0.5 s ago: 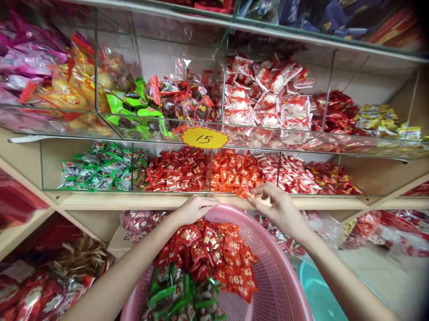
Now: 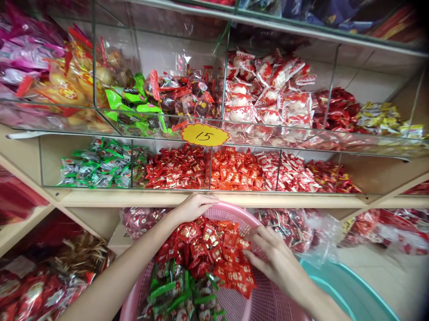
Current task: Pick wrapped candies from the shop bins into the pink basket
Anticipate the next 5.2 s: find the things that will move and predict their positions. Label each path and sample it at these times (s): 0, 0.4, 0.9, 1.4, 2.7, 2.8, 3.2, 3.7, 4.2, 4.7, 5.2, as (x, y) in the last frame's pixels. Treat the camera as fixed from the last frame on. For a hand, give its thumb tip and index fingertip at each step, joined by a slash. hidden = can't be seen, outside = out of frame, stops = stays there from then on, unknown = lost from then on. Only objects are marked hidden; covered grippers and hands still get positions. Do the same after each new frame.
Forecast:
orange wrapped candy: hidden hidden (233, 174) (250, 178) (242, 242) (242, 242) (242, 242) hidden hidden hidden hidden
orange wrapped candy: hidden hidden hidden hidden (252, 177) (252, 178) (266, 180) (240, 242) hidden hidden hidden
right hand: (249, 250)/(247, 248) (248, 218)/(246, 214) (235, 173)/(232, 172) (245, 176)/(242, 178) (253, 179)/(254, 177) (253, 178)/(253, 179) (262, 178)/(261, 180) (246, 239)/(245, 244) (249, 202)/(247, 204) unknown

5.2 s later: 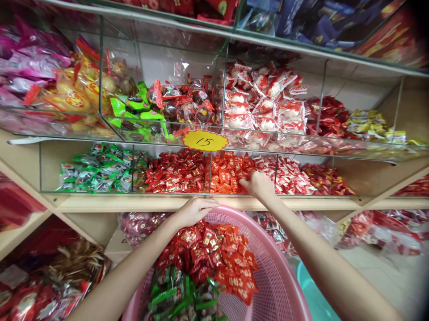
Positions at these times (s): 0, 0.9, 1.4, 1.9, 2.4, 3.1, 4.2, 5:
orange wrapped candy: (245, 178) (242, 235) (245, 238) (245, 238) (245, 238) (245, 238) hidden hidden
orange wrapped candy: hidden hidden hidden (246, 170) (245, 174) (228, 204) hidden hidden
right hand: (243, 180)/(249, 180) (244, 234)/(241, 230) (242, 217)/(241, 218) (241, 171)/(242, 166) (240, 176)/(242, 173) (229, 209)/(229, 206) (240, 178)/(244, 182) (241, 176)/(244, 180)

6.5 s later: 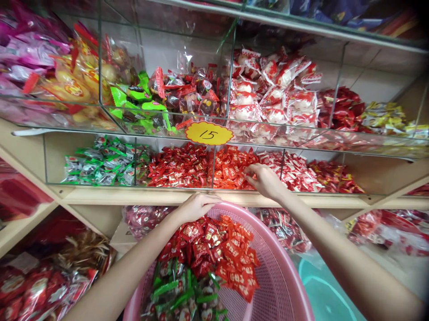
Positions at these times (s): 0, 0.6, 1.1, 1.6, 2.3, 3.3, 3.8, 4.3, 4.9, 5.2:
orange wrapped candy: hidden (245, 178) (251, 175) (239, 234) (237, 241) (237, 244) (237, 244) hidden hidden hidden
orange wrapped candy: hidden hidden hidden hidden hidden (249, 175) (253, 176) (249, 226) (240, 232) (241, 234)
right hand: (248, 176)/(245, 174) (246, 181)/(239, 178) (250, 178)/(248, 174) (247, 237)/(247, 235) (243, 238)/(240, 241) (241, 178)/(252, 175) (249, 178)/(259, 176) (250, 226)/(253, 225) (244, 234)/(247, 231) (246, 216)/(250, 219)

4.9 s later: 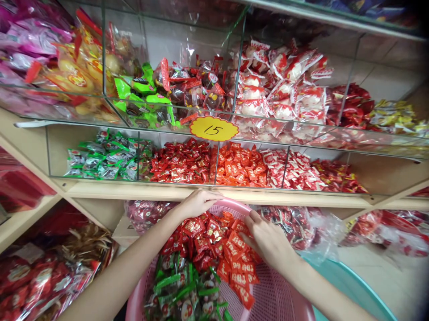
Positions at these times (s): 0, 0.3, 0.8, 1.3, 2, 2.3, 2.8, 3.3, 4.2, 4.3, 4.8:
orange wrapped candy: hidden hidden (253, 170) (255, 170) (245, 222) (244, 222) hidden hidden hidden hidden hidden
orange wrapped candy: hidden hidden hidden hidden hidden hidden hidden (248, 179) (256, 237) (258, 249) (264, 252)
right hand: (245, 230)/(248, 227) (247, 213)/(252, 215) (246, 170)/(255, 174) (248, 171)/(254, 174) (246, 224)/(249, 223) (245, 221)/(247, 220) (257, 190)/(255, 191) (242, 183)/(244, 186) (256, 229)/(256, 236) (259, 239)/(258, 246) (268, 238)/(271, 248)

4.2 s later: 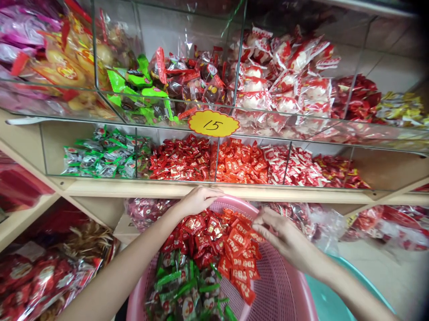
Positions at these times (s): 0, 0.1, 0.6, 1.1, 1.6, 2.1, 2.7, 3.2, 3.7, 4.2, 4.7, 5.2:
orange wrapped candy: (257, 235) (259, 246) (265, 249) (257, 240) (257, 243) (257, 243) (257, 243) hidden hidden hidden hidden hidden
orange wrapped candy: hidden hidden hidden hidden hidden (264, 176) (265, 182) (264, 224) (263, 244) (255, 240) hidden hidden
right hand: (257, 226)/(257, 233) (260, 236)/(259, 243) (269, 235)/(272, 245) (263, 230)/(265, 238) (271, 188)/(271, 187) (254, 178)/(265, 180) (261, 184)/(261, 176) (269, 232)/(265, 214) (265, 248)/(258, 232) (261, 239)/(252, 222) (262, 241)/(251, 223) (254, 241)/(254, 218)

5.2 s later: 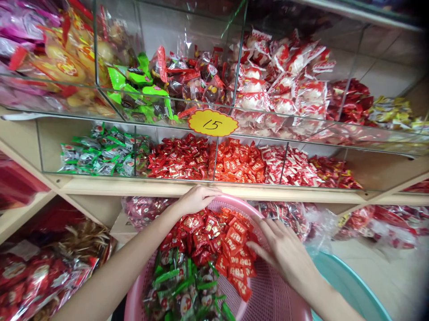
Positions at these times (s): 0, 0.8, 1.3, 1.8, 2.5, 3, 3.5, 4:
orange wrapped candy: hidden (258, 169) (265, 168) (253, 228) hidden hidden hidden hidden
right hand: (252, 239)/(251, 216) (260, 173)/(262, 167) (266, 173)/(268, 161) (259, 235)/(255, 218) (248, 261)/(238, 239) (247, 256)/(237, 238) (250, 250)/(246, 247) (251, 238)/(248, 234)

